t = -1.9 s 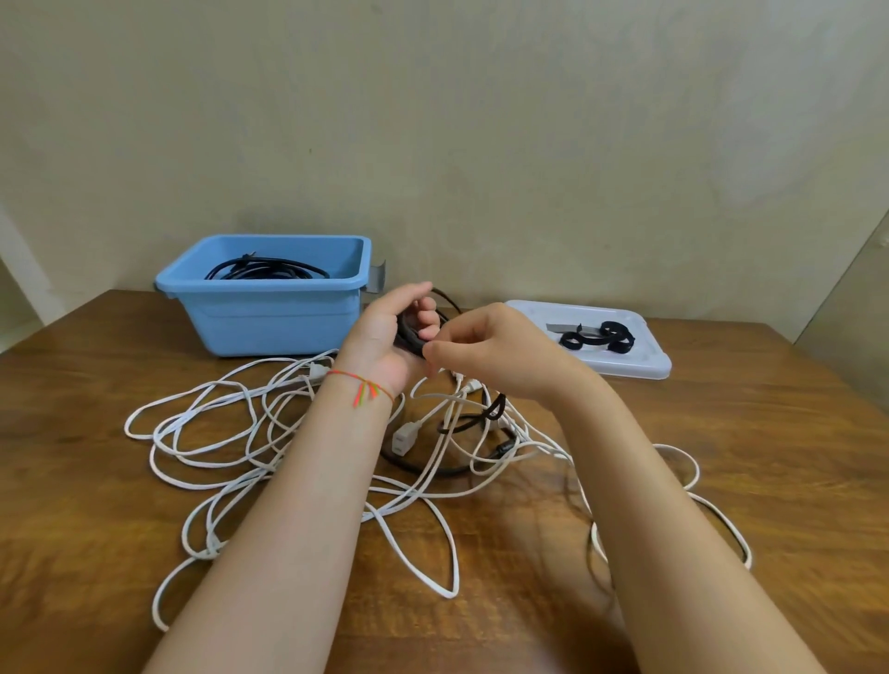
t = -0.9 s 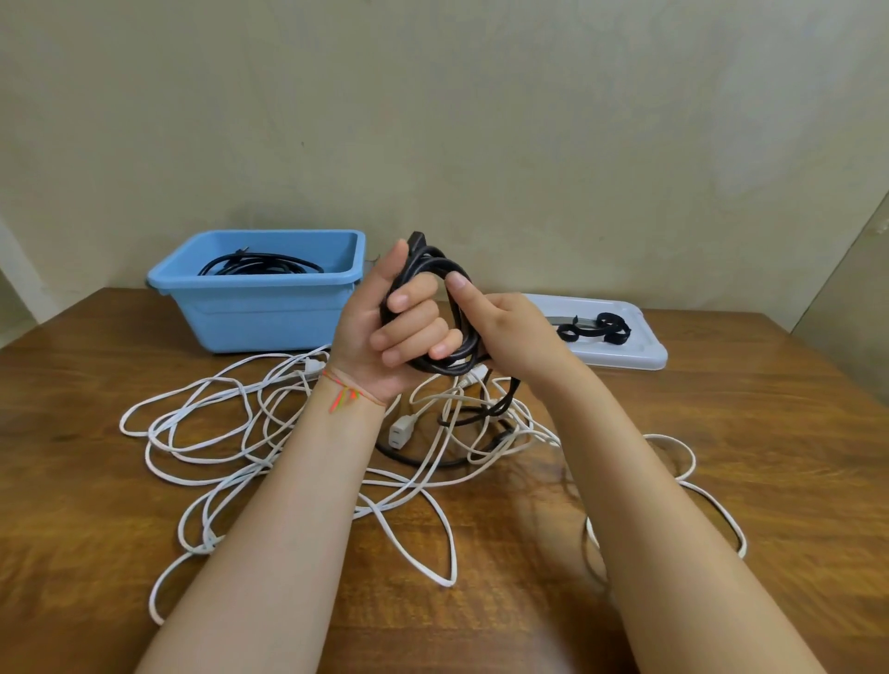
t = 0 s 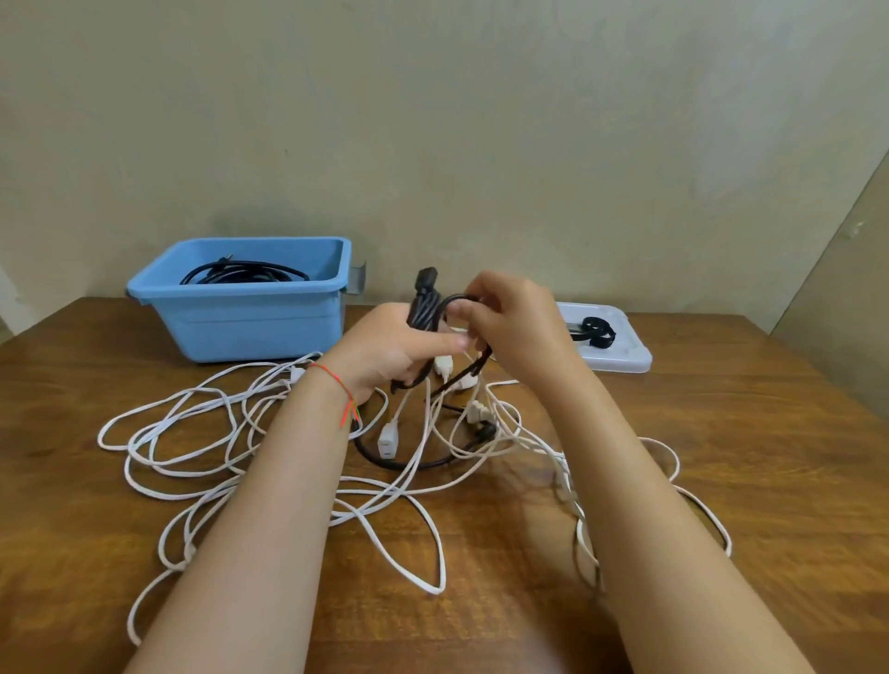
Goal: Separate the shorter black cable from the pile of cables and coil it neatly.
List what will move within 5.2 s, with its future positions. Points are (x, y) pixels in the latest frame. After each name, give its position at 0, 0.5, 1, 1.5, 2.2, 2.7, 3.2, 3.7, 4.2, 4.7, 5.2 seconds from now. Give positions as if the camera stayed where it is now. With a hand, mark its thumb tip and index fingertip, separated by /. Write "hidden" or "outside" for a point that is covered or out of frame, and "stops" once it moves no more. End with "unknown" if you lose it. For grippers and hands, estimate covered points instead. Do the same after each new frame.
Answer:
black cable: (424, 317) (307, 295) (405, 348) (409, 314) (374, 287) (433, 354) (424, 334) (387, 319) (439, 389) (408, 382) (366, 373)
left hand: (466, 336)/(442, 342) (337, 279)/(339, 298) (420, 302)/(411, 328) (446, 314)/(430, 336) (407, 257)/(419, 273) (504, 354)/(474, 387) (487, 344)/(443, 350) (429, 325)/(395, 337) (454, 329)/(479, 381) (441, 354)/(405, 374) (325, 268)/(307, 329)
right hand: (451, 300)/(466, 313) (483, 352)/(506, 343) (499, 317)/(507, 286) (467, 332)/(468, 323) (531, 309)/(525, 332) (604, 197)/(584, 183) (541, 361)/(524, 365) (647, 353)/(632, 361) (478, 345)/(451, 306) (433, 358)/(433, 325) (436, 442)/(451, 472)

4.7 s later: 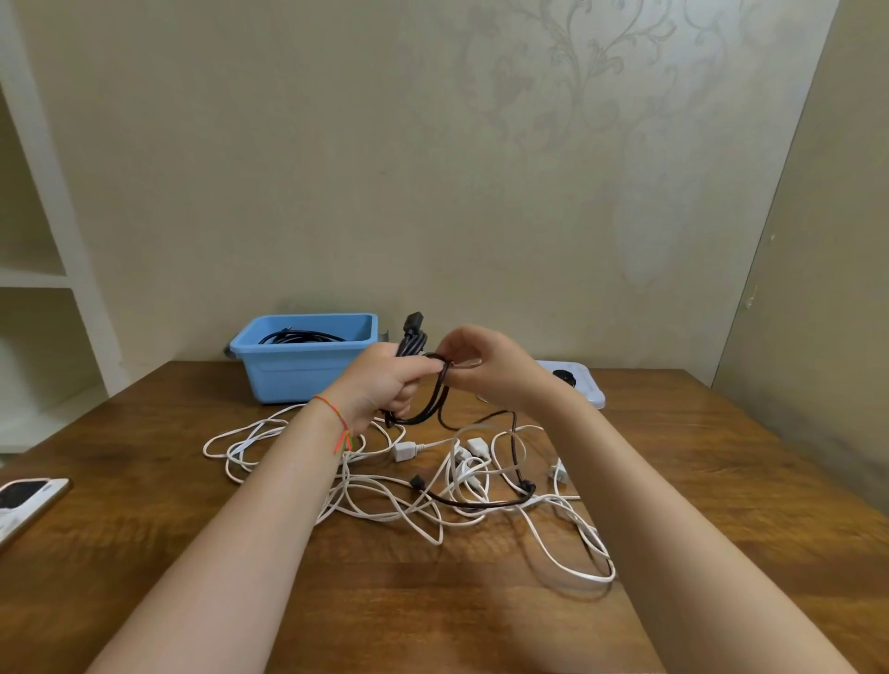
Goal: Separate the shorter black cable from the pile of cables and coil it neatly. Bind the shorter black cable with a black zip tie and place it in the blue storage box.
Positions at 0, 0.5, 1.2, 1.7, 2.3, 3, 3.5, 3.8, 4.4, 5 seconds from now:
black cable: (424, 382) (402, 374) (408, 403) (413, 387) (434, 395) (412, 389) (421, 370) (421, 416) (425, 400) (503, 364)
left hand: (441, 367)/(422, 375) (383, 320)/(376, 348) (424, 330)/(426, 380) (409, 335)/(390, 364) (432, 348)/(426, 377) (420, 319)/(421, 368) (396, 312)/(397, 349) (454, 363)/(433, 401) (452, 351)/(443, 372) (523, 311)/(514, 348)
right hand: (437, 369)/(437, 353) (439, 415)/(448, 435) (417, 356)/(426, 382) (413, 439)/(447, 481) (455, 434)/(499, 426) (434, 384)/(412, 384) (459, 408)/(493, 411) (475, 375)/(481, 389) (444, 365)/(454, 393) (521, 347)/(527, 346)

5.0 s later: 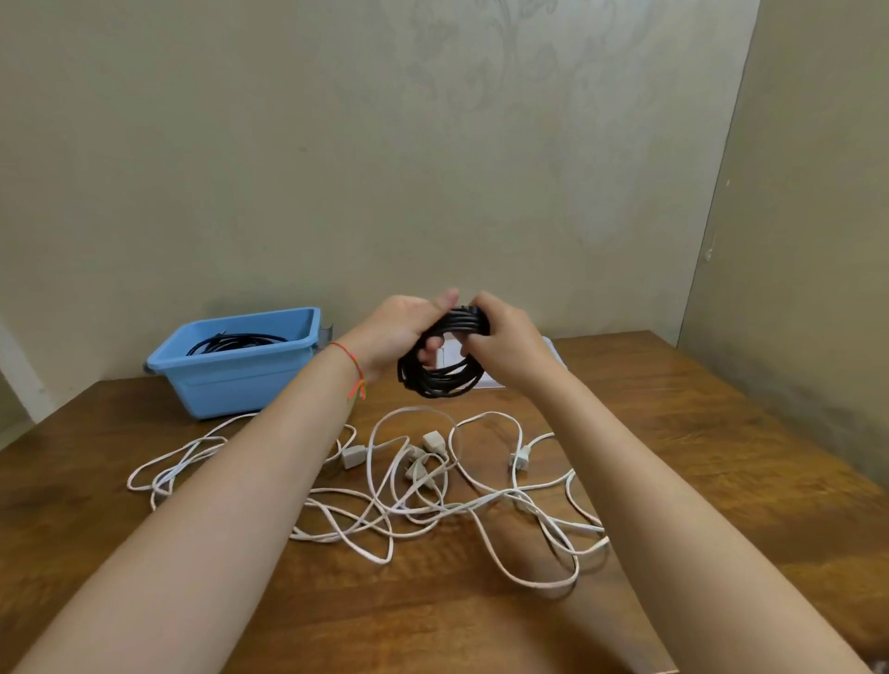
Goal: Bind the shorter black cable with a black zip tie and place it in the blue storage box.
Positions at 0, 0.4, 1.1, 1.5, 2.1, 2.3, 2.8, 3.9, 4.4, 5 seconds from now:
black cable: (442, 356) (440, 372) (445, 394) (446, 394) (395, 352) (373, 372) (375, 407) (410, 374) stops
black cable tie strap: hidden hidden (515, 350) (486, 335) (402, 332) (374, 341) hidden (426, 323) (418, 322) (419, 326)
left hand: (456, 295)/(452, 336) (439, 332)/(436, 340) (441, 355)/(448, 364) (440, 351)/(448, 362) (370, 316)/(379, 318) (354, 335)/(359, 343) (369, 353)/(370, 370) (406, 328)/(416, 335) (409, 335)/(414, 336) (409, 337)/(411, 325)
right hand: (462, 334)/(468, 332) (502, 357)/(510, 346) (502, 366)/(496, 348) (495, 339)/(489, 335) (429, 343)/(411, 339) (407, 350)/(391, 348) (406, 340)/(394, 355) (420, 331)/(424, 325) stops

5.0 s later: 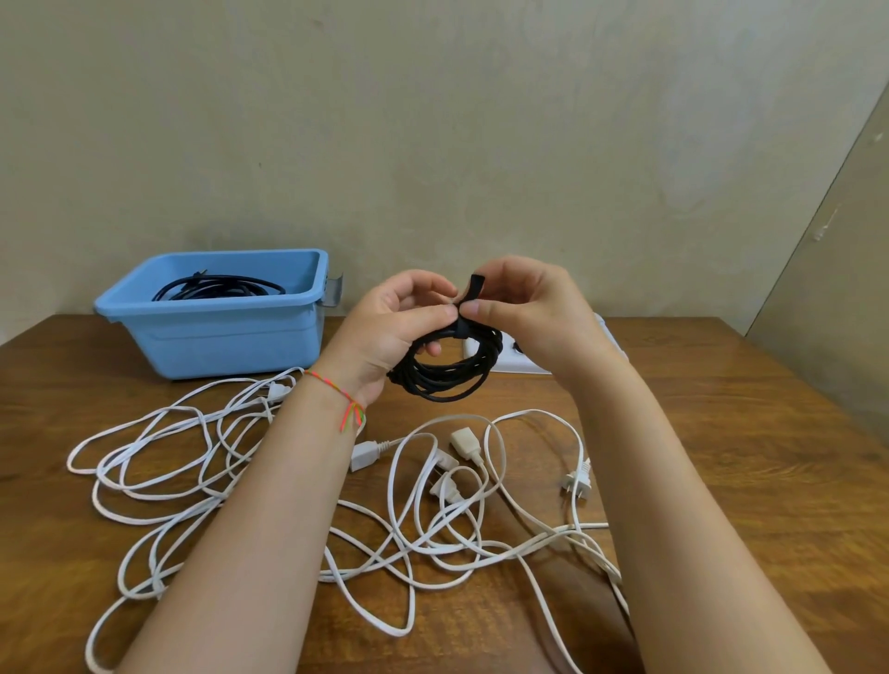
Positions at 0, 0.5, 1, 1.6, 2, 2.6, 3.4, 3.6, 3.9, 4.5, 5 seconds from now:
black cable: (447, 361) (454, 366) (454, 375) (446, 373) (433, 380) (458, 388) (446, 373) (444, 373) (440, 381) (352, 274) (260, 255)
black cable tie strap: (469, 297) (474, 290) (469, 306) (462, 331) (460, 333) (486, 335) (462, 322) (461, 319) (458, 330) hidden hidden
left hand: (451, 311)/(455, 295) (469, 325)/(457, 315) (470, 323)/(457, 329) (460, 318)/(448, 324) (447, 322)/(436, 329) (475, 333)/(480, 331) (448, 311)/(446, 318) (442, 308)/(434, 313) (441, 318)/(433, 324) (228, 292)/(234, 287) (211, 274)/(221, 273)
right hand: (468, 309)/(469, 296) (467, 302)/(474, 292) (468, 315)/(477, 297) (464, 302)/(459, 310) (436, 343)/(447, 339) (454, 356)/(469, 367) (462, 333)/(456, 312) (447, 331)/(452, 315) (443, 335)/(447, 329) (384, 266)/(396, 292) (304, 248)/(317, 262)

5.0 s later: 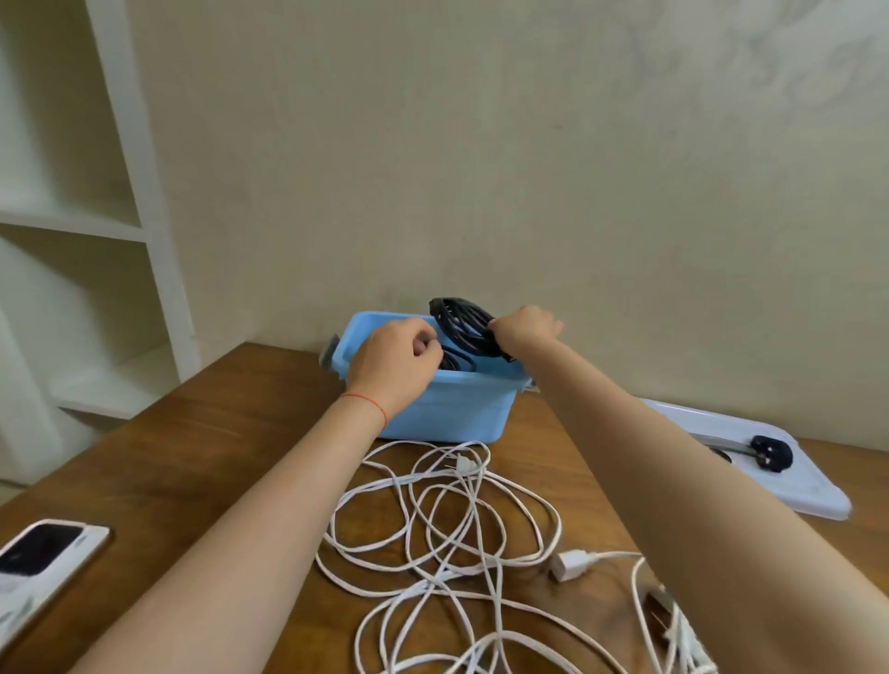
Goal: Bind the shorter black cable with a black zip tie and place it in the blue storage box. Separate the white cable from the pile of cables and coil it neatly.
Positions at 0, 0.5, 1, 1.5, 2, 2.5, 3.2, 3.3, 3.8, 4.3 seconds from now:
black cable: (469, 328) (487, 365) (493, 366) stops
white power cable: (660, 618) (660, 618) (660, 618) (660, 618) (688, 603) (679, 595) (643, 565) (642, 569) (599, 521) (603, 563)
left hand: (435, 344)/(438, 342) (470, 353)/(486, 355) (517, 344)/(520, 351) (750, 551)/(722, 540) (808, 521)/(757, 481) outside/(706, 630) (612, 559)/(606, 557) (682, 653)/(651, 612) (617, 625)/(613, 570) (659, 619)/(612, 671)
right hand: (501, 323)/(509, 337) (501, 353)/(508, 346) (541, 344)/(527, 341) (770, 521)/(746, 522) (813, 462)/(812, 486) outside/(832, 648) (821, 632)/(843, 561) (781, 589)/(787, 520) (736, 587)/(735, 602) (747, 646)/outside

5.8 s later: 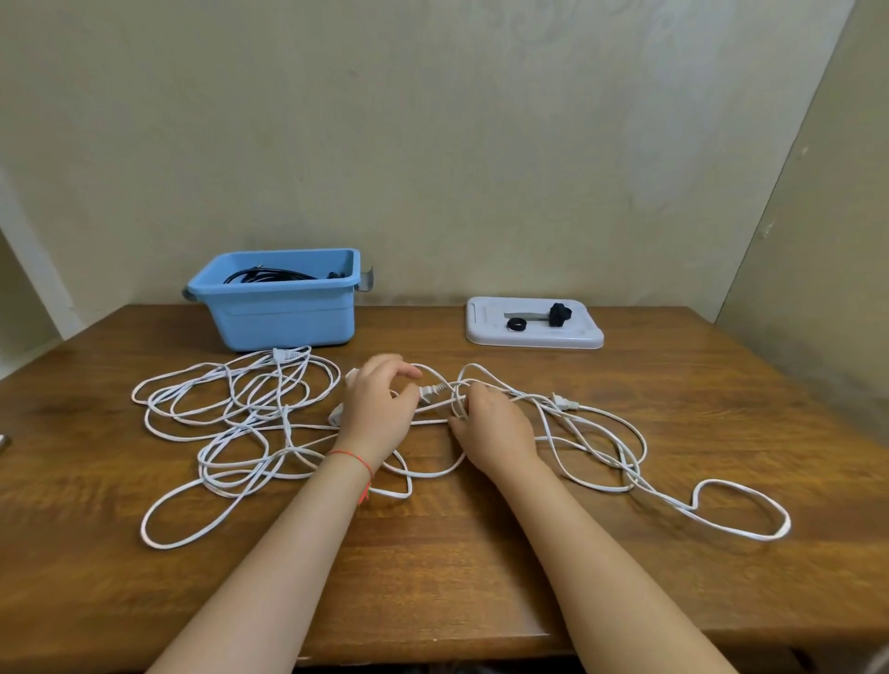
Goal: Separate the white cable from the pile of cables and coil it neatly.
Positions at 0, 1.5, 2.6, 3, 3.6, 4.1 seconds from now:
white power cable: (451, 400) (468, 407) (466, 411) (460, 407) (460, 406) (506, 410)
left hand: (412, 384)/(426, 378) (455, 397)/(445, 374) (445, 387)/(446, 383) (419, 373)/(415, 364) (439, 350)/(427, 318) (414, 400)/(414, 399)
right hand: (458, 407)/(466, 408) (472, 382)/(476, 378) (483, 401)/(473, 403) (470, 405)/(482, 410) (454, 367)/(452, 372) (532, 335)/(528, 334)

